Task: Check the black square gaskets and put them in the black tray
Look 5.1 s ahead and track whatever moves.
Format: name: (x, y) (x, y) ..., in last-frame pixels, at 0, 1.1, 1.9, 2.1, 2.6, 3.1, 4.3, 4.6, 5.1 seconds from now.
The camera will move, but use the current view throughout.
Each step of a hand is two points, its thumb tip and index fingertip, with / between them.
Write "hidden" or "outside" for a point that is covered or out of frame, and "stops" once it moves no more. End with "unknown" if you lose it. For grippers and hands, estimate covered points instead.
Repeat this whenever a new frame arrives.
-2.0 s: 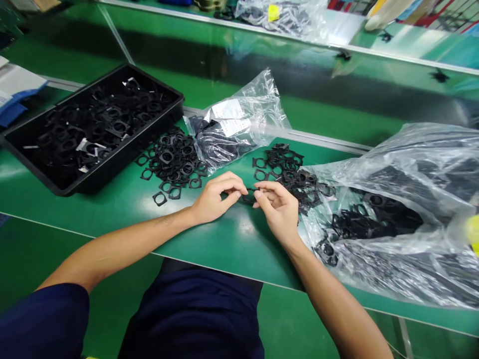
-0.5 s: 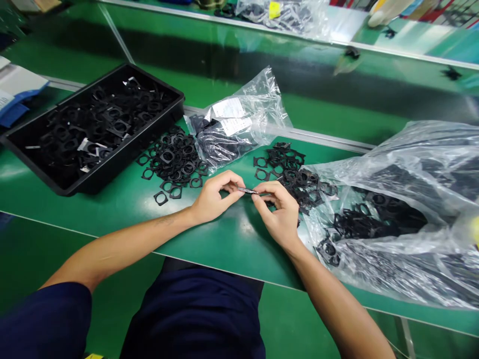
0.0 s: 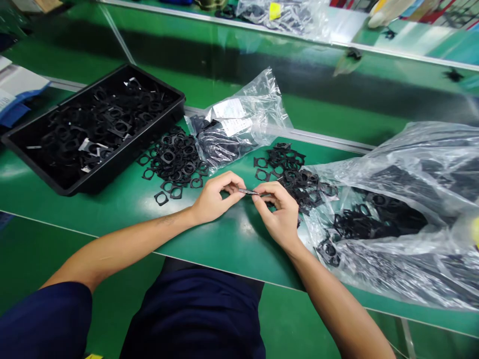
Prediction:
right hand: (254, 195)/(254, 195) (257, 193)/(255, 194) (256, 195)/(254, 196) (256, 194)/(256, 194) (258, 194)/(258, 193) (257, 192)/(260, 192) (251, 193)/(259, 191) (243, 200)/(248, 196) (249, 196)/(255, 197)

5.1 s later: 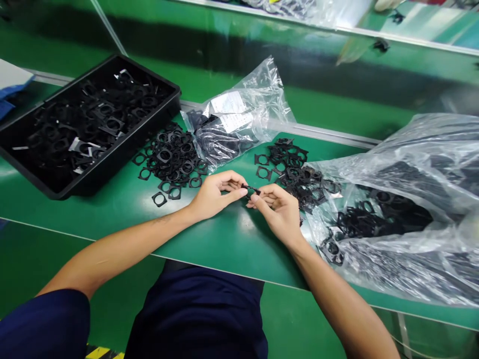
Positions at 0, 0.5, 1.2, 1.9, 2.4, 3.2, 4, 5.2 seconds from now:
left hand: (250, 188)/(245, 186) (250, 191)/(247, 186) (251, 186)/(247, 185) (251, 187)/(245, 185) (251, 193)/(248, 191) (254, 195)/(251, 195) (254, 196)/(250, 195) (255, 191)/(248, 190)

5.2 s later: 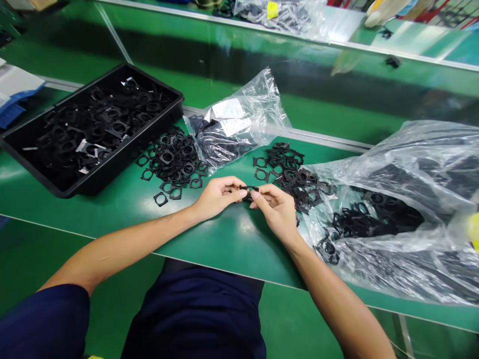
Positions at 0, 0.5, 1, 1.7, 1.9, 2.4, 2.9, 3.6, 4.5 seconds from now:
right hand: (250, 191)/(254, 197) (246, 196)/(249, 199) (244, 195)/(249, 199) (245, 194)/(249, 198) (245, 195)/(248, 199) (244, 193)/(249, 200) (245, 194)/(248, 200) stops

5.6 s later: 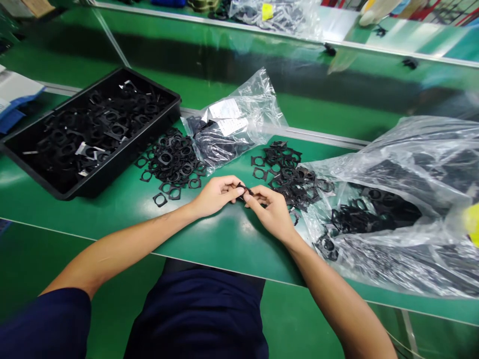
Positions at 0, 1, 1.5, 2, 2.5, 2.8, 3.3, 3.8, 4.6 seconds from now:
black square gasket: (245, 193) (255, 184) (251, 186) (251, 188) (249, 189) stops
left hand: (249, 189)/(243, 192) (243, 187)/(243, 189) (243, 190)/(244, 185) (242, 192)/(249, 177) (241, 189)/(244, 181) (240, 188)/(241, 189) stops
right hand: (242, 193)/(243, 198) (259, 181)/(257, 185) (254, 184)/(254, 190) (253, 185)/(254, 193) (250, 191)/(247, 190) (252, 192)/(248, 185) (248, 192)/(245, 193) (249, 190)/(248, 194) (247, 192)/(249, 196)

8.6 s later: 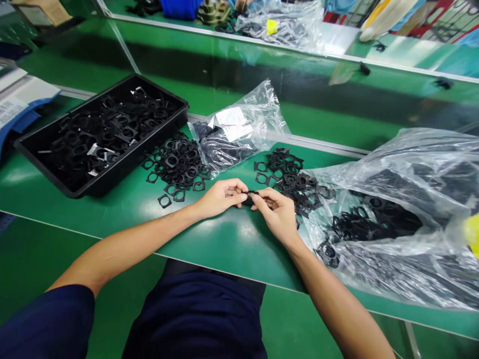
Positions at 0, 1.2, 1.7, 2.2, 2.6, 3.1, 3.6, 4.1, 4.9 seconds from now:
right hand: (250, 194)/(252, 201) (250, 193)/(252, 200) (250, 193)/(251, 200) (249, 194)/(251, 200) (249, 194)/(250, 200) (249, 193)/(249, 200) (250, 193)/(251, 200) (256, 194)/(254, 194) (255, 195)/(257, 189)

